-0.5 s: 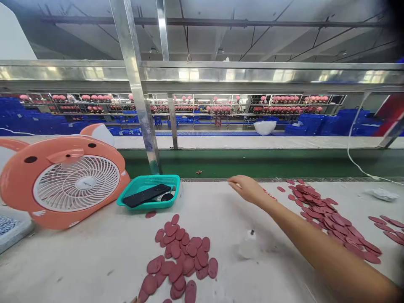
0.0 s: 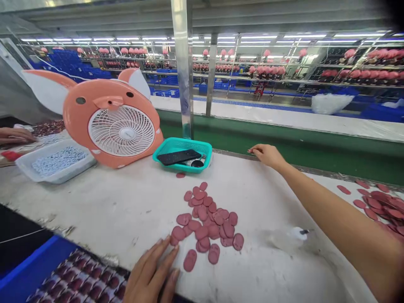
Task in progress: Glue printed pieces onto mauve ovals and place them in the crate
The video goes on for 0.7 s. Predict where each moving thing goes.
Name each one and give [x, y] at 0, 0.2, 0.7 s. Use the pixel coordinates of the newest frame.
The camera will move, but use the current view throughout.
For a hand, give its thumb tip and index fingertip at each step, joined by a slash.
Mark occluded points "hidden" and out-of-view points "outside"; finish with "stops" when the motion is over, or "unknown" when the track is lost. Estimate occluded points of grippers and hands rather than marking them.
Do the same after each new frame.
translucent glue bottle: [289, 239] [289, 239] [305, 238]
mauve oval: [190, 260] [190, 260] [201, 272]
small printed piece: [251, 151] [290, 203] hidden
left hand: [169, 272]/[177, 248] [180, 279]/[182, 254] [196, 280]/[202, 271]
right hand: [249, 152]/[250, 150] [292, 199]/[287, 200] [284, 243]/[282, 232]

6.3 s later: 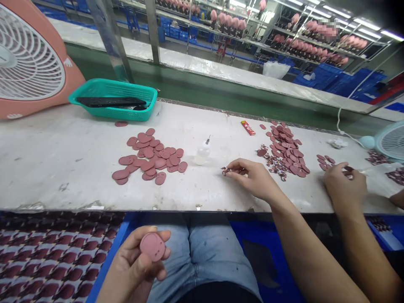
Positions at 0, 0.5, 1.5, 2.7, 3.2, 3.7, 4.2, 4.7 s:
mauve oval: [151, 253] [146, 266] [137, 280] [133, 290] [129, 300] [134, 302] outside outside
small printed piece: [225, 171] [168, 248] [148, 275] [130, 302] outside outside outside outside
right hand: [226, 173]/[223, 171] [174, 260]/[164, 251] [159, 282]/[153, 282] [155, 290]/[141, 296] outside outside outside outside

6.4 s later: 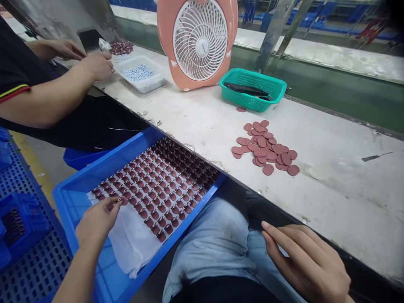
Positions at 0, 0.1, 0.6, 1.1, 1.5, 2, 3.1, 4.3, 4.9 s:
translucent glue bottle: [341, 167] [341, 167] [341, 167] [341, 167] [346, 166] [357, 219] outside outside outside
small printed piece: [116, 202] [114, 204] [117, 205] [124, 199] stops
mauve oval: [237, 156] [237, 156] [237, 156] [237, 156] [239, 150] [285, 208] [283, 239] [278, 239] [278, 240]
left hand: [123, 199]/[121, 200] [120, 202]/[119, 204] [126, 203]/[122, 204] [184, 168]/[183, 157] [241, 153]/[238, 151] [288, 199]/[285, 210] [297, 240]/[283, 224] [294, 243]/[279, 225] [293, 244]/[278, 226]
right hand: [267, 233]/[265, 228] [267, 233]/[265, 228] [270, 229]/[266, 225] [342, 173]/outside [323, 165]/[323, 161] [311, 215]/[320, 207] outside/[380, 287] outside/[390, 283] outside/[387, 282]

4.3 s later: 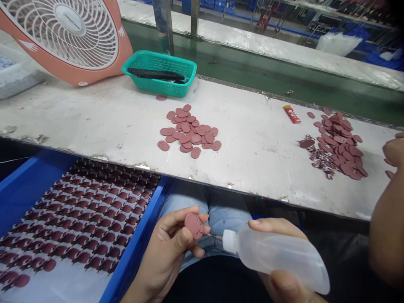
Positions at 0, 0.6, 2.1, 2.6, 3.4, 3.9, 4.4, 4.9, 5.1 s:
translucent glue bottle: [278, 257] [272, 252] [240, 134] stops
mauve oval: [194, 226] [194, 227] hidden hidden [209, 224] [211, 226] [210, 226] [215, 243] [216, 249]
small printed piece: hidden [201, 69] [201, 69] [263, 26] [217, 221] [216, 230] [215, 237] [228, 287] [230, 298]
right hand: [277, 278]/[256, 223] [273, 274]/[253, 225] [250, 84]/[250, 83] [241, 59]/[244, 58] [223, 230]/[221, 218] [224, 241]/[219, 229] [225, 242]/[218, 233] [236, 272]/[222, 262] [236, 279]/[223, 273]

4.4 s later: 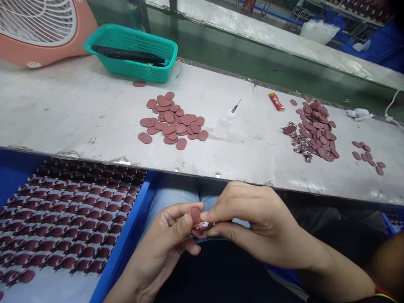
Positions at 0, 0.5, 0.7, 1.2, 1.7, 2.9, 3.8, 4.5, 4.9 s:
mauve oval: [196, 218] [198, 235] [199, 240] [198, 235] [197, 224] [182, 195] outside hidden hidden
small printed piece: [203, 226] [216, 272] [219, 281] [213, 265] [207, 235] [177, 206] outside hidden hidden
left hand: [194, 214]/[202, 211] [204, 240]/[205, 224] [206, 251]/[205, 227] [206, 238]/[207, 224] [198, 220]/[205, 215] [186, 212]/[176, 209] outside unknown
right hand: [209, 232]/[202, 225] [220, 259]/[204, 253] [220, 267]/[206, 265] [215, 257]/[206, 251] [213, 240]/[202, 227] [187, 212]/[181, 205] [187, 217]/[176, 218] [208, 198]/[199, 194] [216, 136]/[230, 115]

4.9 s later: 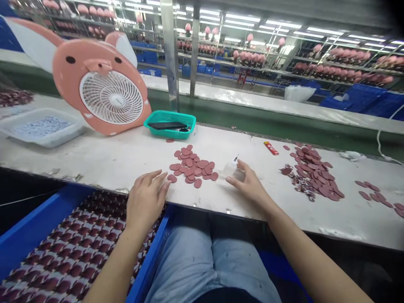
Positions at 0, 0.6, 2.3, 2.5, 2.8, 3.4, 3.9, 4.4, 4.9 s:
translucent glue bottle: [230, 169] [238, 225] hidden [252, 159] [266, 192] [260, 206] [258, 213] [260, 206] [259, 206]
mauve oval: [172, 178] hidden hidden hidden [202, 205] [205, 212] stops
small printed piece: [234, 128] hidden hidden [220, 180] stops
left hand: [170, 184]/[168, 176] [214, 229]/[215, 203] unknown
right hand: [226, 176]/[236, 160] [222, 243]/[227, 227] unknown

